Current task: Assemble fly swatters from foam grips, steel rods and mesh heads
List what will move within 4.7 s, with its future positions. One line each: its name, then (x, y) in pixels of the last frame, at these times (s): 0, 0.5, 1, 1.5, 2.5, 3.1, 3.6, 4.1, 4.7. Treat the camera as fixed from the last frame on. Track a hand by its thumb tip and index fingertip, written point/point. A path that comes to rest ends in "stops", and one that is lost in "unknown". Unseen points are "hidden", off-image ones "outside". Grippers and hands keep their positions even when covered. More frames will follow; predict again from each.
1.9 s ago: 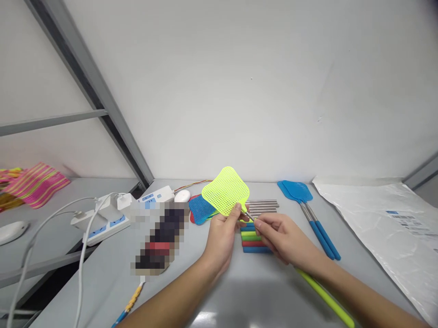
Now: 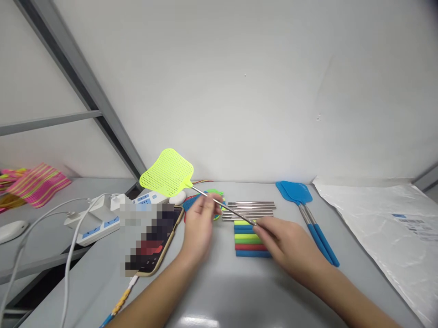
lime green mesh swatter head: (168, 173) (156, 169) (133, 169) (102, 172) (96, 168) (79, 173) (82, 153) (73, 152) (87, 153)
telescopic rod with lime green grip: (245, 220) (241, 219) (233, 207) (230, 205) (232, 201) (224, 208) (223, 197) (230, 202) (202, 191)
left hand: (212, 195)/(220, 199) (230, 206)/(238, 212) (204, 191)/(213, 195) (213, 194)/(221, 199) (212, 191)/(221, 197) (241, 207)/(246, 215) (213, 190)/(221, 195) (206, 189)/(215, 194) (189, 179)/(194, 184)
right hand: (257, 228)/(265, 241) (256, 231)/(260, 240) (268, 223)/(266, 226) (270, 219)/(265, 220) (275, 215)/(276, 221) (272, 224)/(277, 228) (296, 222)/(299, 227) (326, 237)/(339, 246) (332, 232)/(341, 240)

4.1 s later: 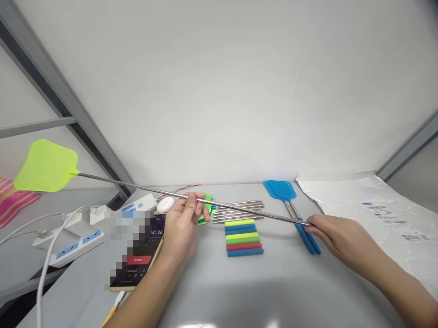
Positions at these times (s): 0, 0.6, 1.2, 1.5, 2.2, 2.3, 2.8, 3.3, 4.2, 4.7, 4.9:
lime green mesh swatter head: (47, 167) (64, 166) (80, 165) (88, 165) (71, 150) (71, 138) (83, 94) (116, 70) (66, 188) (63, 174) (63, 177)
telescopic rod with lime green grip: (219, 205) (191, 196) (202, 195) (200, 197) (207, 195) (201, 191) (210, 175) (228, 172) (196, 204) stops
left hand: (195, 194)/(204, 198) (176, 186)/(183, 190) (185, 186)/(189, 189) (204, 193)/(209, 195) (238, 203)/(242, 204) (251, 204)/(254, 205) (268, 200)/(269, 202) (276, 203)/(276, 208) (216, 200)/(225, 212) (217, 202)/(212, 224) (221, 203)/(214, 225)
right hand: (308, 230)/(320, 237) (314, 225)/(322, 231) (313, 224)/(320, 230) (305, 227)/(307, 231) (304, 229)/(305, 233) (305, 229)/(305, 232) (308, 227)/(306, 230) (279, 215)/(279, 226) (279, 213)/(280, 214) (276, 220)/(277, 223) (276, 221)/(277, 224)

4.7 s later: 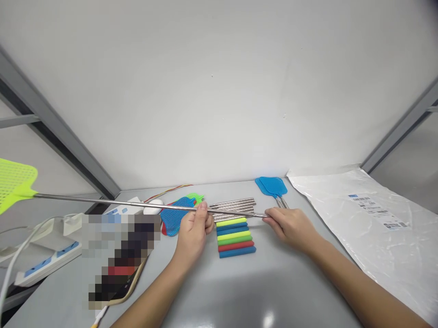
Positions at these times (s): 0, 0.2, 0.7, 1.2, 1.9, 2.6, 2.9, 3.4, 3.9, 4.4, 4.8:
lime green mesh swatter head: (13, 183) (13, 186) (10, 182) (22, 192) (79, 215) (135, 188) (137, 192) (176, 200) (145, 193) (143, 190) (174, 196)
telescopic rod with lime green grip: (178, 208) (180, 208) (188, 207) (206, 204) (226, 218) (244, 202) (243, 204) (260, 214) (240, 212) (233, 220) (242, 231)
left hand: (206, 204)/(200, 228) (209, 205)/(203, 228) (209, 203)/(204, 228) (144, 188)/(155, 208) (200, 206)/(203, 225) (156, 192)/(176, 205) (165, 191)/(177, 189) (202, 202)/(212, 201) (169, 192)/(182, 192) (165, 190)/(175, 192) (195, 199)/(206, 203)
right hand: (267, 219)/(268, 221) (267, 220)/(269, 222) (267, 220)/(270, 222) (274, 214)/(279, 215) (268, 219)/(278, 224) (282, 206)/(293, 213) (281, 208)/(293, 214) (266, 218)/(280, 221) (265, 221)/(268, 225) (261, 234)/(268, 239) (253, 239)/(260, 249)

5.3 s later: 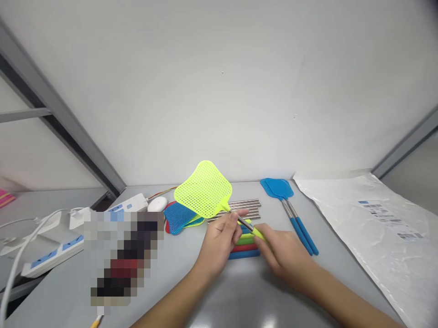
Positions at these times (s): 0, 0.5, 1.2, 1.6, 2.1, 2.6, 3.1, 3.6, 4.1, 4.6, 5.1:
lime green mesh swatter head: (204, 190) (277, 175) (277, 186) stops
telescopic rod with lime green grip: (259, 234) (301, 209) (299, 219) (299, 220) (298, 219) (298, 221) stops
blue mesh swatter head: (179, 217) (179, 217) (179, 217) (179, 217) (179, 217) (179, 217) (179, 217) (179, 217) (180, 207) (216, 270) (184, 284)
left hand: (238, 213)/(249, 215) (263, 265)/(270, 263) (260, 258)/(263, 266) (258, 257)/(254, 269) (255, 251)/(255, 261) (198, 211)/(195, 200) (198, 220)/(187, 195) (198, 219)/(189, 196) (190, 205)/(187, 212) (225, 228)/(217, 243) (210, 256)/(197, 255)
right hand: (258, 239)/(255, 239) (303, 211)/(305, 219) (295, 215)/(302, 222) (292, 216)/(301, 221) (290, 217)/(300, 221) (261, 235)/(263, 221) (248, 266)/(244, 255) (247, 269)/(242, 261) (246, 268)/(243, 261) (257, 236)/(255, 232) (265, 216)/(262, 218)

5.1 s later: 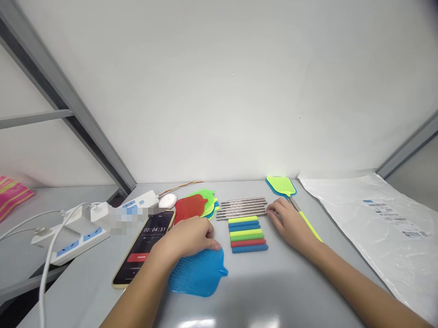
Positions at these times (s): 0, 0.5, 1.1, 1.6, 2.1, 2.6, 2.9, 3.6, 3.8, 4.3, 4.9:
blue mesh swatter head: (198, 272) (196, 262) stops
steel rod: (243, 200) (243, 200) (243, 202) (243, 199) (278, 183) (290, 207) (293, 209) (289, 208) (287, 209) stops
blue foam grip: (250, 249) (250, 249) (250, 249) (250, 249) (250, 249) (258, 248) (270, 260) (284, 248) (272, 241) (266, 246) (266, 260)
left hand: (220, 248)/(208, 247) (244, 248)/(235, 243) (256, 259)/(257, 259) (259, 255)/(259, 251) (255, 253)/(250, 248) (257, 256)/(248, 248) (268, 271)/(262, 265) (271, 256)/(277, 225) (269, 246)/(259, 211) (274, 251)/(276, 243) (278, 253)/(273, 248)
right hand: (271, 211)/(268, 213) (246, 194)/(246, 197) (236, 198)/(237, 202) (233, 199)/(236, 201) (267, 184)/(269, 180) (304, 191)/(295, 215) (313, 184)/(306, 211) (316, 184)/(301, 211) (313, 185)/(298, 212) (314, 181)/(306, 208) (297, 184)/(304, 204)

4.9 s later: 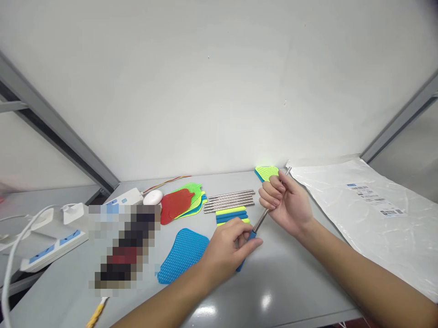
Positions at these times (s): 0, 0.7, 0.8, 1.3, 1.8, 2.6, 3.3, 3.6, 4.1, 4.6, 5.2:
steel rod: (272, 200) (260, 212) (257, 215) (200, 190) (205, 192) (188, 214) (205, 218) (209, 216) (210, 216) (191, 212) (194, 212)
blue foam grip: (246, 250) (248, 236) (248, 237) (224, 221) (226, 229) (216, 240) (223, 242) (224, 241) (226, 243) (214, 228) (215, 233)
left hand: (261, 242)/(257, 237) (258, 237)/(256, 233) (256, 236)/(256, 233) (212, 202)/(212, 196) (215, 206)/(219, 203) (168, 193)/(188, 204) (196, 197)/(207, 214) (202, 201)/(214, 218) (205, 205)/(217, 224) (173, 200)/(193, 207) (182, 197)/(198, 208)
right hand: (278, 173)/(285, 192) (265, 191)/(263, 213) (259, 199)/(250, 217) (228, 239)/(233, 248) (227, 241)/(237, 255) (223, 259)/(229, 263) (222, 248)/(222, 263) (221, 249)/(224, 262) (222, 251)/(224, 264) (224, 238)/(239, 255) (224, 245)/(237, 257)

